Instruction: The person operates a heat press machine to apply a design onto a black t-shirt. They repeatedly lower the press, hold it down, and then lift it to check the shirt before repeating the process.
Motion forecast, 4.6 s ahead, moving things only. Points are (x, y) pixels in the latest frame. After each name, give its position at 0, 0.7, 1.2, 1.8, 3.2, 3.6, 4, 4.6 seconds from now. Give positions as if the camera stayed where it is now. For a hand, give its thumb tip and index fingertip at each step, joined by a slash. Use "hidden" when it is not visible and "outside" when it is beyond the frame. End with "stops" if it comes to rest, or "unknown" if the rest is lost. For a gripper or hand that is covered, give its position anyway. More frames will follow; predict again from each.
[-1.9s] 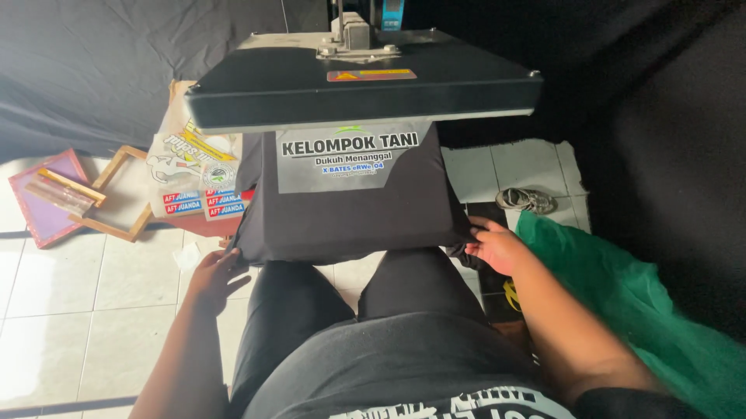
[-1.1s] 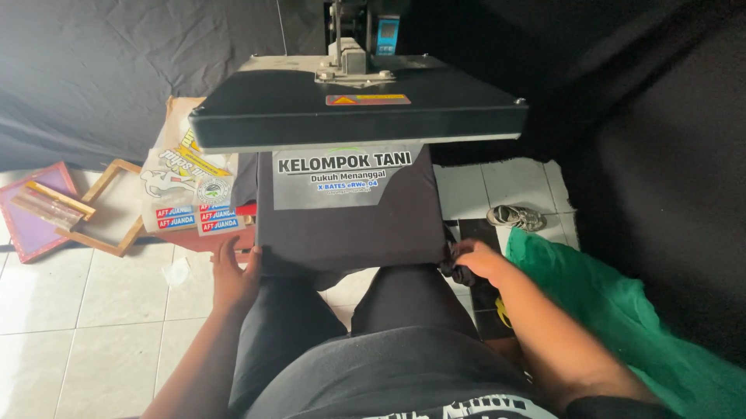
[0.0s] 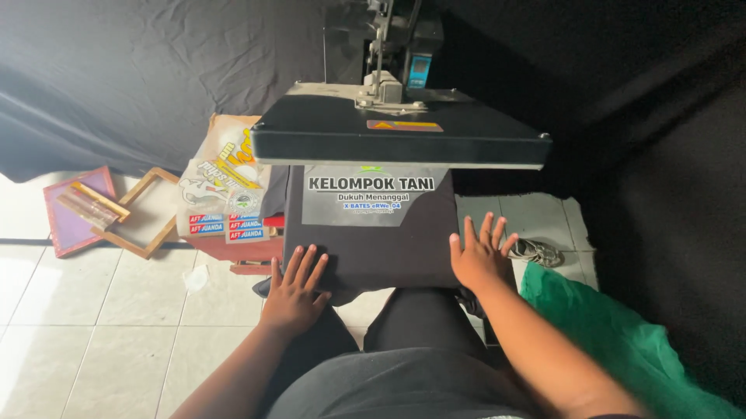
black heat press lid with handle: (396, 125) (396, 125) (396, 125) (396, 125) (402, 129) (401, 138) (388, 180) (384, 195)
black t-shirt: (371, 236) (369, 240) (367, 234) (369, 236) (391, 267) (391, 267) (391, 267) hidden
left hand: (327, 297)/(325, 255) (351, 277)/(342, 245) (345, 306)/(353, 267) (345, 308)/(353, 266) (285, 125)/(271, 138) (281, 131)/(254, 136) (301, 198)/(269, 224) (304, 236)/(280, 261)
right hand: (447, 237)/(464, 222) (430, 255)/(437, 223) (412, 244)/(416, 216) (424, 217)/(436, 195) (537, 129)/(546, 149) (527, 126)/(536, 148) (499, 212)/(509, 223) (474, 250)/(486, 259)

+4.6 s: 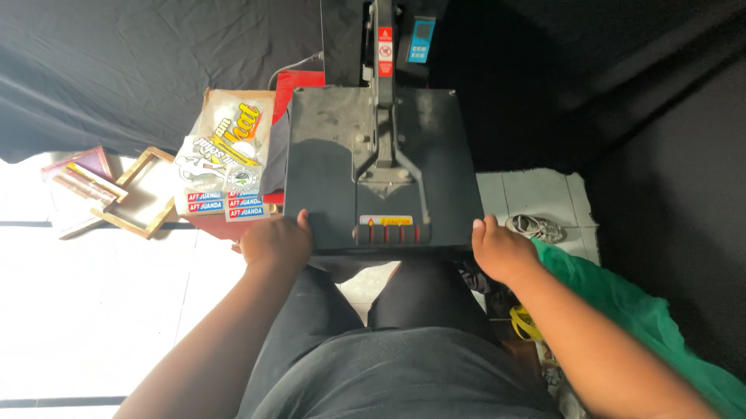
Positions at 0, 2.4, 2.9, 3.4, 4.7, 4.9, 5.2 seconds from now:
right hand: (475, 223)/(487, 232) (426, 201)/(427, 175) (434, 196)/(431, 170) (428, 197)/(427, 172) (419, 205)/(423, 163) (419, 204)/(428, 161) (417, 206)/(416, 174)

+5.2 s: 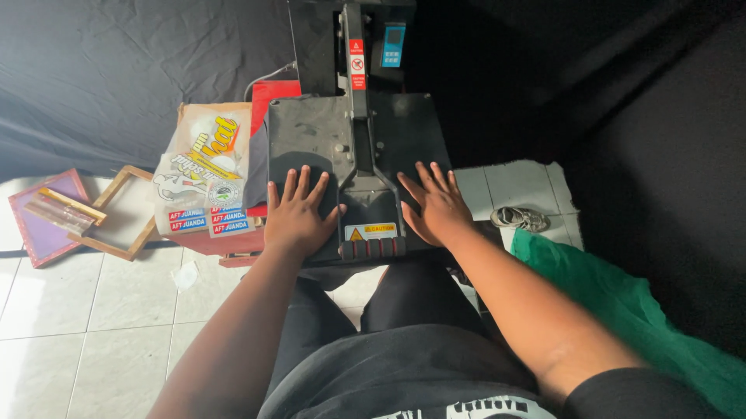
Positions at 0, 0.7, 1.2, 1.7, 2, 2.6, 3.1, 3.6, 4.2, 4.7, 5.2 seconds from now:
left hand: (345, 208)/(326, 175) (345, 207)/(326, 175) (346, 208)/(327, 178) (344, 210)/(322, 166) (345, 209)/(327, 176) (344, 209)/(326, 176) (343, 207)/(326, 176) (342, 209)/(320, 164) (341, 210)/(315, 161) (339, 211)/(312, 160) (342, 207)/(326, 176)
right hand: (402, 206)/(399, 175) (404, 207)/(399, 177) (405, 208)/(400, 178) (405, 209)/(404, 167) (404, 209)/(401, 178) (404, 209)/(398, 178) (404, 208)/(398, 177) (405, 206)/(405, 164) (406, 206)/(405, 165) (406, 207)/(410, 163) (405, 209)/(398, 179)

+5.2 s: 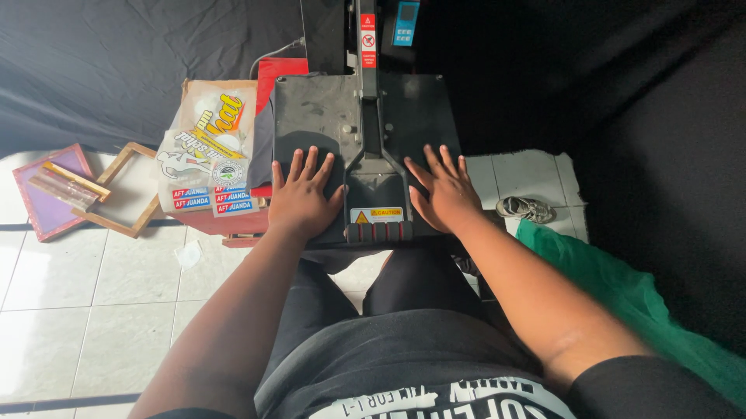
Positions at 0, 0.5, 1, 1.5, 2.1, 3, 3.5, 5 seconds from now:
right hand: (411, 192)/(405, 161) (410, 191)/(405, 160) (413, 198)/(413, 166) (405, 177)/(408, 144) (429, 159)/(423, 154) (352, 244)/(348, 196) (361, 240)/(373, 234) (360, 238)/(374, 230)

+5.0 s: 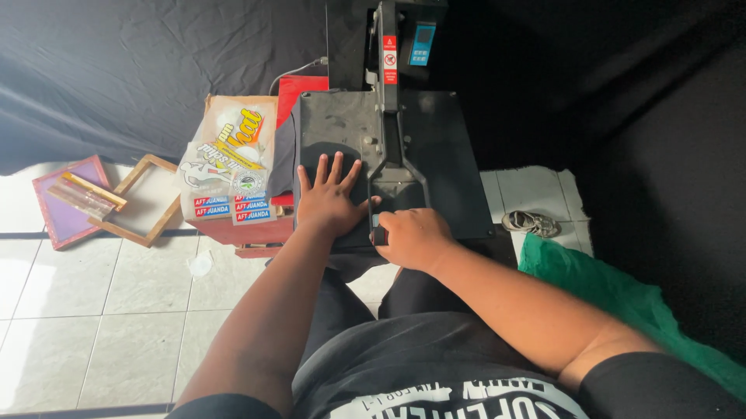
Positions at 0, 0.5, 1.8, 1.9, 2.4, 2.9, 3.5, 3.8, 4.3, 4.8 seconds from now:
left hand: (380, 199)/(358, 163) (374, 200)/(355, 150) (369, 196)/(356, 163) (350, 186)/(357, 163) (428, 248)/(406, 227) (428, 259)/(425, 198) (427, 245)/(426, 196) (421, 249)/(409, 228) (427, 243)/(423, 197) (421, 244)/(406, 234)
right hand: (379, 242)/(393, 235) (376, 243)/(373, 200) (371, 245)/(387, 232) (372, 243)/(379, 223) (425, 192)/(422, 165) (419, 196)/(431, 146) (422, 202)/(428, 150) (411, 202)/(416, 164) (422, 206)/(423, 151) (409, 204)/(419, 164)

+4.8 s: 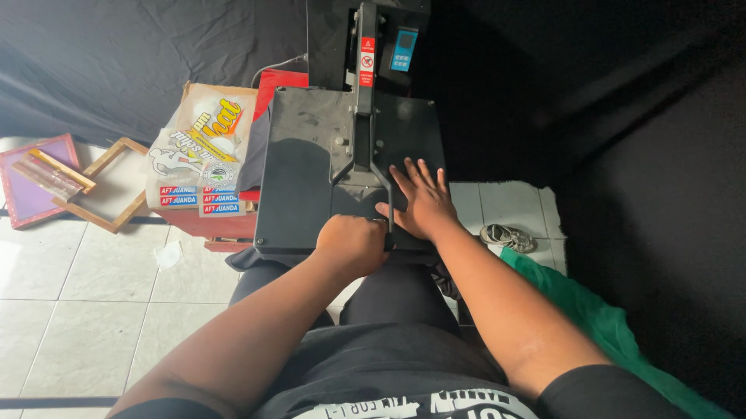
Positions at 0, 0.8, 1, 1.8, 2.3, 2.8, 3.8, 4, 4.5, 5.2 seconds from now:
black heat press lid with handle: (358, 168) (359, 168) (359, 170) (359, 173) (356, 178) (359, 175) (357, 172) (358, 172) (363, 161) (379, 101)
left hand: (386, 251)/(372, 240) (388, 255)/(378, 231) (389, 256)/(386, 212) (392, 249)/(378, 231) (377, 265)/(366, 236) (350, 256)/(346, 215) (257, 239)/(263, 239) (256, 240)/(263, 239) (250, 219)/(261, 202) (229, 81)/(238, 82)
right hand: (378, 208)/(392, 169) (379, 212)/(389, 170) (387, 213)/(393, 160) (452, 243)/(455, 244) (445, 242)/(445, 245) (450, 244)/(448, 245) (451, 240)/(450, 246) (451, 241)/(449, 246) (473, 225)/(464, 224) (523, 102)/(498, 107)

